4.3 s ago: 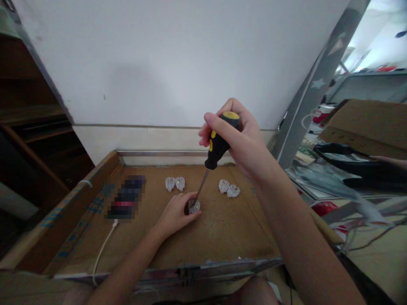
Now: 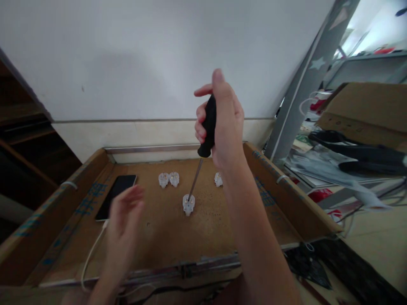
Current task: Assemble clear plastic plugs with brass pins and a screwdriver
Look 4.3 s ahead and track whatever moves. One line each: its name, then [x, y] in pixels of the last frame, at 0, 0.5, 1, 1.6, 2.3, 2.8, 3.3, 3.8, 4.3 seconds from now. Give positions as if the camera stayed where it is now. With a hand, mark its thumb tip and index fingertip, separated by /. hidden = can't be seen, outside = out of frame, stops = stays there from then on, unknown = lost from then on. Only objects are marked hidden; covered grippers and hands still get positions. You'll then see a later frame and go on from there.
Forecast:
black and yellow screwdriver: [205, 147] [205, 148] [205, 148] [196, 148] [203, 149] [199, 150] [204, 149] [203, 147] [203, 151]
left hand: [148, 199]/[146, 186] [192, 205]/[195, 194] stops
right hand: [214, 69]/[202, 98] [194, 85]/[214, 103] [196, 85]/[206, 101] [183, 91]/[193, 93] [190, 82]/[198, 101] [177, 85]/[187, 88] [191, 83]/[195, 86] [196, 122]/[185, 113] [195, 141]/[196, 121]

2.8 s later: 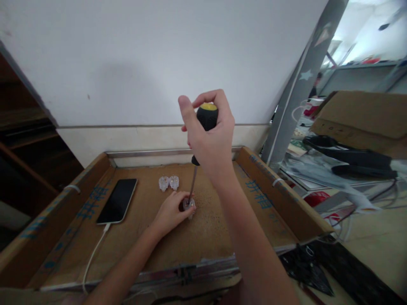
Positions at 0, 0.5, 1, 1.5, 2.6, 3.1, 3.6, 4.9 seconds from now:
black and yellow screwdriver: [198, 154] [202, 154] [202, 152] [202, 156] [197, 153] [241, 123] [232, 154] [237, 154]
clear plastic plug: [189, 205] [188, 206] [189, 206] [188, 206] [188, 206] [190, 196] [186, 186] [186, 186]
left hand: [193, 206]/[193, 198] [193, 207]/[192, 197] [193, 207]/[192, 197] [193, 207]/[192, 198] [194, 206]/[192, 198] [192, 196]/[195, 187] [156, 179]/[150, 168] unknown
right hand: [180, 99]/[188, 101] [191, 98]/[195, 99] [196, 130]/[186, 122] [194, 147]/[195, 129] [186, 142]/[182, 124] [248, 85]/[265, 55] [228, 136]/[233, 128] [237, 135]/[243, 126]

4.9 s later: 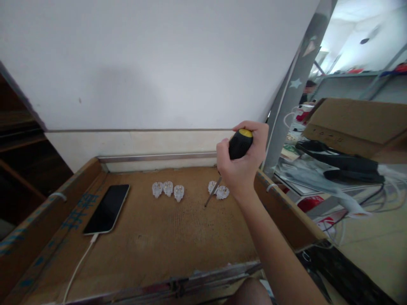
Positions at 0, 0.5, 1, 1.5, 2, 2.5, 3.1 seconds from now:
black and yellow screwdriver: [229, 161] [231, 159] [229, 161] [219, 157] [224, 157] [214, 160] [220, 159]
right hand: [228, 141]/[233, 133] [229, 140]/[235, 131] [225, 141]/[231, 132] [210, 141]/[215, 131] [216, 140]/[222, 131] [203, 145]/[207, 134] [210, 142]/[216, 132]

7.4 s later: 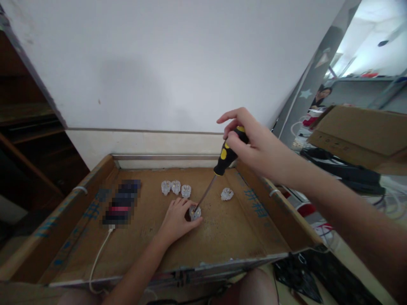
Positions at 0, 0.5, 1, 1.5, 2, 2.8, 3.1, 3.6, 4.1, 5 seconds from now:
black and yellow screwdriver: [221, 167] [226, 175] [226, 178] [226, 181] [222, 180] [226, 179] [222, 177] [225, 180] [225, 180] [224, 185]
right hand: [226, 134]/[216, 127] [233, 161]/[228, 149] [236, 171]/[224, 156] [237, 178]/[224, 162] [235, 175]/[223, 157] [231, 174]/[221, 155] [231, 175]/[218, 159] [233, 179]/[217, 162] [235, 179]/[219, 159] [232, 183]/[218, 174]

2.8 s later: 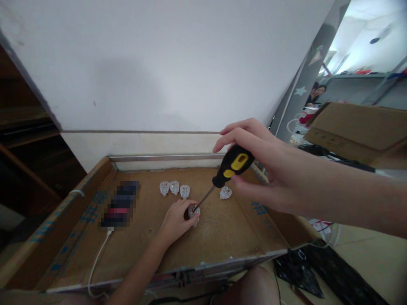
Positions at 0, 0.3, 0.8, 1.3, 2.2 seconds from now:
right hand: [226, 173]/[216, 154] [227, 174]/[213, 159] [228, 178]/[212, 161] [230, 177]/[214, 158] [227, 182]/[213, 174]

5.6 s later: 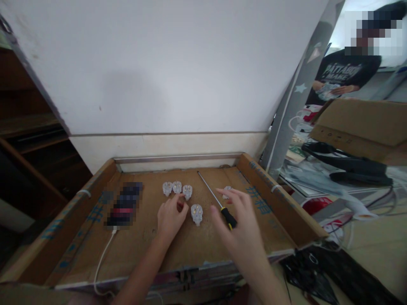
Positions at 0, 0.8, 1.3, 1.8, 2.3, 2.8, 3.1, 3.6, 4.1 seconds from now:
clear plastic plug: [196, 214] [199, 207] [201, 205] [195, 206] [194, 210] stops
small brass pin: hidden hidden hidden hidden [198, 201] [199, 198] [199, 196] [200, 192] [196, 198]
left hand: [183, 205]/[185, 198] [184, 199]/[187, 191] [187, 202]/[188, 200] [196, 220]/[196, 199] [200, 224]/[195, 196] [192, 200]/[193, 194] [196, 197]/[197, 196] [189, 195]/[190, 195] [188, 195]/[190, 193]
right hand: [207, 209]/[210, 195] [198, 210]/[196, 202] [199, 207]/[198, 198] [196, 206]/[194, 199] [198, 205]/[199, 197] [198, 195]/[198, 190] [200, 194]/[199, 192] [204, 190]/[202, 189] [200, 193]/[198, 194]

